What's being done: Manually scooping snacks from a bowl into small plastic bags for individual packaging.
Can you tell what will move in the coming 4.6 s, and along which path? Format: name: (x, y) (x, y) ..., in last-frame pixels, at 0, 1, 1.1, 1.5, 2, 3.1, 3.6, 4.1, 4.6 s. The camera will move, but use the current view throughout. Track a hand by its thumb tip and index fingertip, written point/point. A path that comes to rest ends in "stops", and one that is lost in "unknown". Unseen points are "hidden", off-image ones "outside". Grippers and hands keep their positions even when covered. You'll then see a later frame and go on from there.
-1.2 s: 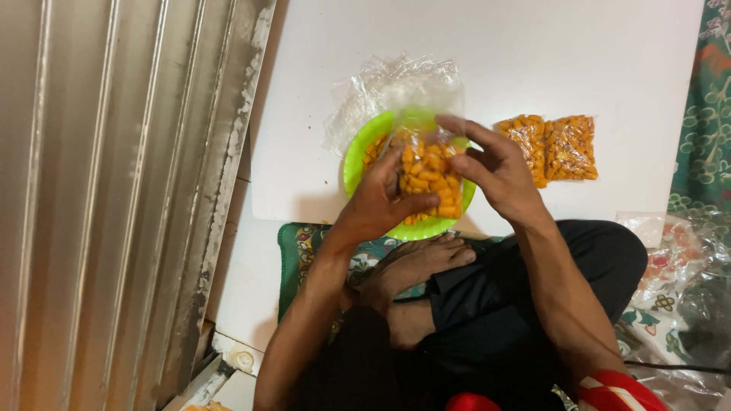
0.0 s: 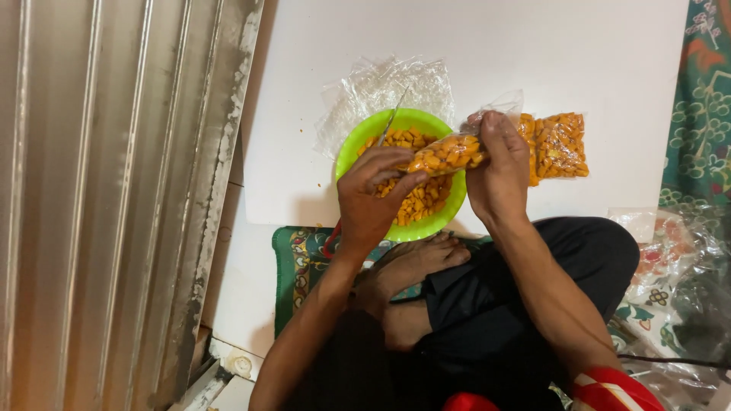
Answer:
clear plastic bag of orange snacks: (450, 154) (455, 154) (457, 160) (452, 195) (425, 171) (411, 168) stops
left hand: (427, 174)/(412, 153) (433, 176)/(420, 172) (439, 190)/(428, 185) (442, 207)/(441, 179) (426, 171)/(406, 158) (406, 166)/(398, 168) (410, 168)/(400, 173) (407, 167)/(395, 173) (419, 179)/(405, 169)
right hand: (494, 116)/(477, 120) (503, 116)/(485, 126) (503, 115)/(485, 126) (494, 143)/(465, 155) (429, 152)/(423, 153) (420, 156)/(426, 144) (422, 158)/(426, 153) (424, 152)/(422, 155) (437, 143)/(434, 145)

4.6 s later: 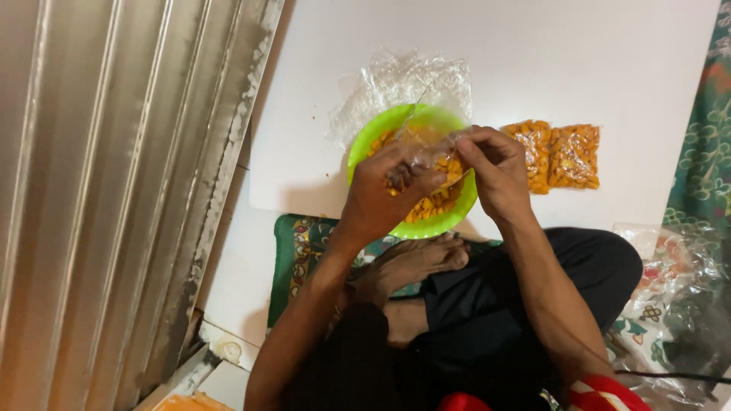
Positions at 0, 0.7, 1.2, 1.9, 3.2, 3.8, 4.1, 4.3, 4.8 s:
left hand: (440, 175)/(426, 164) (413, 156)/(424, 158) (429, 155)/(435, 153) (409, 145)/(413, 150) (415, 157)/(419, 163) (426, 159)/(421, 159) (426, 163)/(420, 150) (433, 179)/(434, 158) (427, 177)/(427, 171)
right hand: (459, 142)/(455, 144) (445, 157)/(437, 146) (431, 167)/(440, 151) (446, 155)/(439, 160) (459, 161)/(467, 153) (445, 170)/(453, 170) (442, 163)/(450, 167) (447, 162)/(451, 164) (447, 156)/(447, 146)

